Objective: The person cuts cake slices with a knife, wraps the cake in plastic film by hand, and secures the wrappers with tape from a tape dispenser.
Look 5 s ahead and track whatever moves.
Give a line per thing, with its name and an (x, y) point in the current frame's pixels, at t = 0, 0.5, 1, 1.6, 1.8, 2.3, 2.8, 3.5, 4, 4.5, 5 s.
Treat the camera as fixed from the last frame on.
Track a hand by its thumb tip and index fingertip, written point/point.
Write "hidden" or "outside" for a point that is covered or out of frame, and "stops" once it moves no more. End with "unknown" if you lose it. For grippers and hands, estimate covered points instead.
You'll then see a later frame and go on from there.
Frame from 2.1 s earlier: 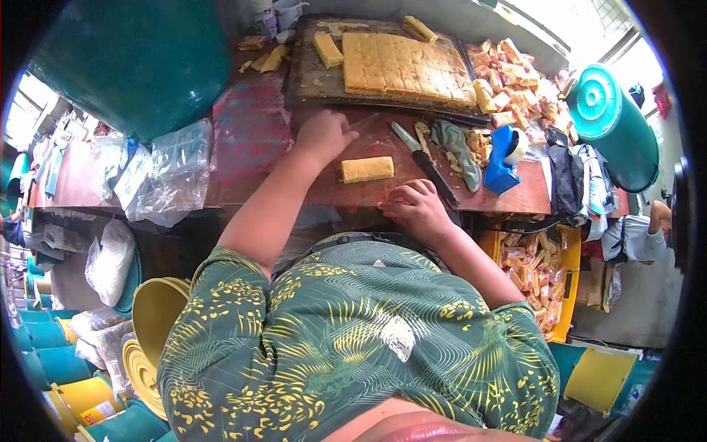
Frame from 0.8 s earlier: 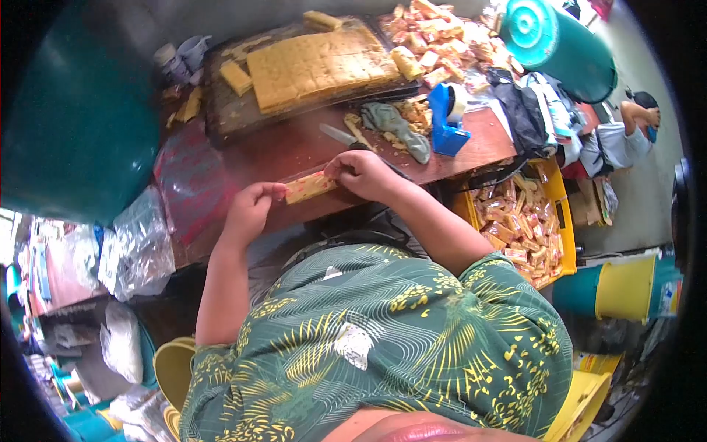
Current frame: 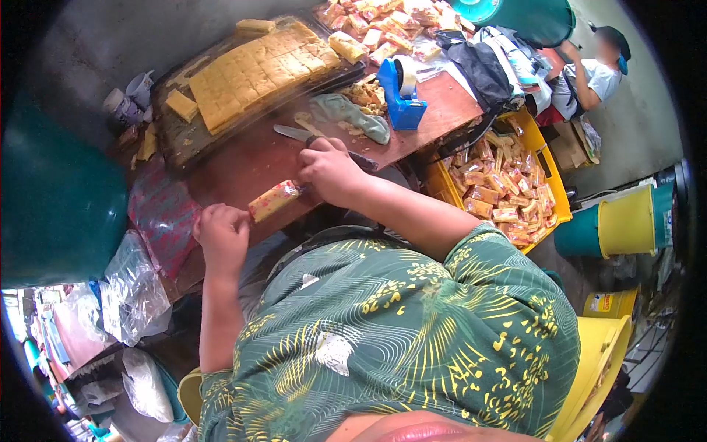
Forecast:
yellow cake slice: (274, 201) (274, 197) (277, 178) (286, 195) (287, 195) (285, 197) (282, 195) (298, 191) (286, 196) (285, 199) (343, 54)
clear red-printed plastic wrapper: (275, 200) (274, 195) (277, 178) (287, 195) (287, 195) (286, 197) (282, 194) (300, 191) (286, 196) (284, 200) (344, 54)
left hand: (245, 224)/(243, 214) (258, 221)/(246, 210) (273, 190)/(264, 172) (306, 215)/(278, 173) (305, 215)/(276, 173) (304, 214)/(275, 175) (289, 209)/(275, 177) (290, 205)/(275, 188) (286, 212)/(270, 198) (286, 217)/(270, 201) (275, 212)/(257, 198)
right hand: (312, 184)/(304, 180) (308, 191)/(300, 183) (297, 187)/(278, 160) (303, 201)/(293, 186) (408, 89)/(413, 78) (409, 110)/(419, 116) (302, 231)/(295, 218) (421, 89)/(412, 100) (422, 126)/(426, 133) (289, 201)/(305, 186) (366, 79)/(367, 66)

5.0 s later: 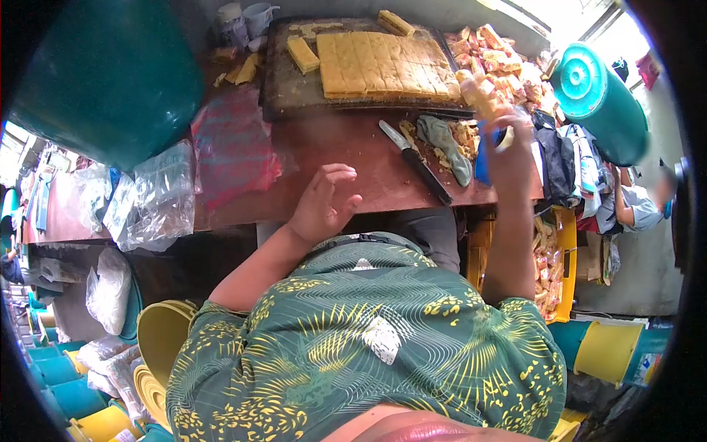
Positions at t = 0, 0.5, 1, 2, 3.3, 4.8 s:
black-handled knife: (414, 160) (423, 168) (515, 164) hidden hidden (513, 181)
grey-green cloth: (444, 144) (444, 144) (444, 144) (444, 144) (444, 128) (439, 162)
left hand: (360, 198)/(353, 177) (360, 201)/(362, 193) (341, 181)/(342, 174) (247, 144)/(245, 140) stops
right hand: (488, 129)/(494, 119) (441, 190)/(439, 174) (513, 182)/(517, 174) (484, 134)/(485, 112) (461, 95)/(467, 95) (449, 179)/(426, 167)

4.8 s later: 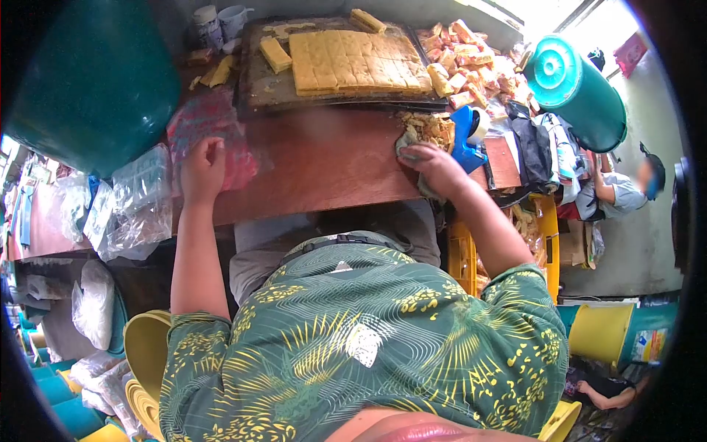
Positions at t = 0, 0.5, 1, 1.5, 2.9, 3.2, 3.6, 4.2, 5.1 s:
yellow cake slice: (275, 54) (275, 54) (275, 54) (261, 63) (411, 146) (404, 148) (405, 149) (409, 153) (487, 160)
grey-green cloth: (413, 155) (382, 138) (400, 129) (400, 129) (400, 129) (400, 129) (400, 129) (400, 129) (424, 156)
clear red-printed plastic wrapper: hidden (217, 149) (224, 148) (219, 143) (351, 169) hidden hidden hidden hidden
left hand: (220, 143)/(219, 141) (234, 149)/(218, 138) (235, 154)/(219, 143) (226, 149)/(219, 144) (355, 180)/(353, 170) (384, 171)/(384, 162) (388, 174)/(388, 162) (396, 174)/(392, 165) (427, 133)/(429, 127)
right hand: (424, 170)/(400, 160) (388, 164)/(371, 151) (288, 64)/(288, 41) (271, 79)/(270, 46) (425, 146)/(410, 131) (415, 151)/(398, 128) (407, 160)/(398, 130) (405, 166)/(402, 134) (487, 167)/(487, 147)

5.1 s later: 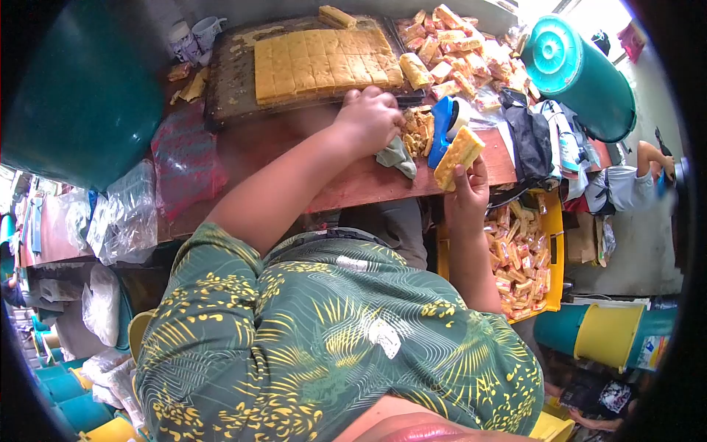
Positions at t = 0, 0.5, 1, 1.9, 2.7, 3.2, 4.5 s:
yellow cake slice: (458, 158) (411, 158) (279, 167) (283, 179) (283, 179) (292, 178) (297, 185)
grey-green cloth: (395, 155) (380, 138) stops
clear red-printed plastic wrapper: hidden (315, 185) (282, 187) (289, 176) (290, 168) (294, 172) (299, 184)
left hand: (394, 130)/(399, 124) (312, 168)/(320, 135) (282, 210)/(256, 160) (267, 147)/(254, 131) (285, 174)/(292, 139) (264, 171)/(263, 148) (269, 192)/(267, 188)
right hand: (459, 165)/(462, 142) (414, 164)/(417, 137) (295, 180)/(287, 140) (342, 219)/(324, 190) (300, 171)/(306, 162) (328, 163)/(333, 164) (336, 179)/(330, 172)

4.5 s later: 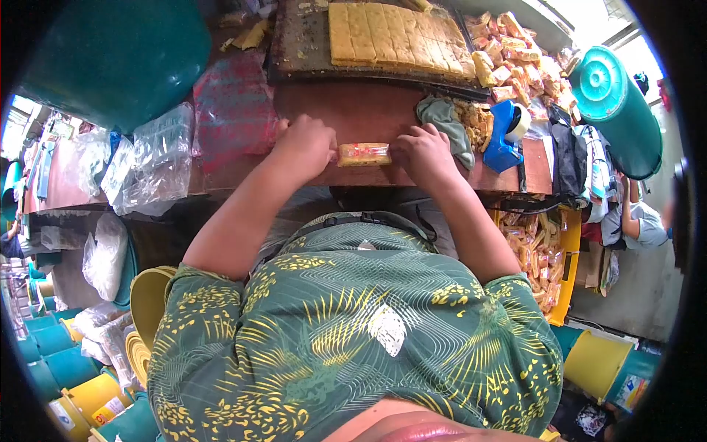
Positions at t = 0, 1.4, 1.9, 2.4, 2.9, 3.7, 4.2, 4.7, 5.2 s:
yellow cake slice: (363, 155) (400, 158) (397, 158) (402, 164) (407, 161) (401, 167) hidden hidden hidden
clear red-printed plastic wrapper: (363, 154) (398, 158) (396, 158) (401, 165) (406, 161) (400, 167) hidden hidden hidden
left hand: (330, 157)/(327, 153) (398, 180)/(398, 132) (394, 176)/(395, 132) (381, 165)/(390, 144) (392, 171)/(393, 150) (393, 185)/(394, 155) (133, 118)/(70, 41) (120, 118)/(73, 60) (319, 85)/(296, 28)
right hand: (400, 156)/(394, 148) (518, 138)/(515, 146) (422, 184)/(425, 178) (489, 134)/(506, 125) (510, 161)/(511, 169) (407, 183)/(417, 167) unknown

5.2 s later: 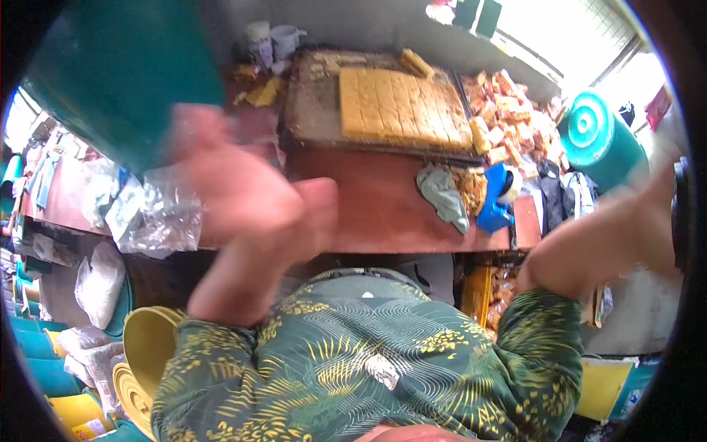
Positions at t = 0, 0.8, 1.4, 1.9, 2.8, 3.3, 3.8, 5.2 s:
yellow cake slice: hidden hidden (386, 79) (413, 117) (447, 141) (452, 197) (385, 215) (380, 219)
clear red-printed plastic wrapper: hidden hidden hidden hidden (258, 178) (364, 193) (361, 231) (383, 211)
left hand: (343, 175)/(331, 125) (363, 181)/(371, 144) (363, 180)/(371, 149) (363, 178)/(372, 150) (256, 181)/(250, 180) (376, 211)/(370, 207) (344, 241)/(339, 187) (373, 217)/(390, 185)
right hand: (588, 89)/(589, 77) (363, 66)/(378, 74) (380, 79)/(383, 60) (427, 127)/(423, 111) (451, 156)/(462, 134) (461, 207)/(446, 198) (396, 230)/(392, 203) (384, 215)/(387, 199)

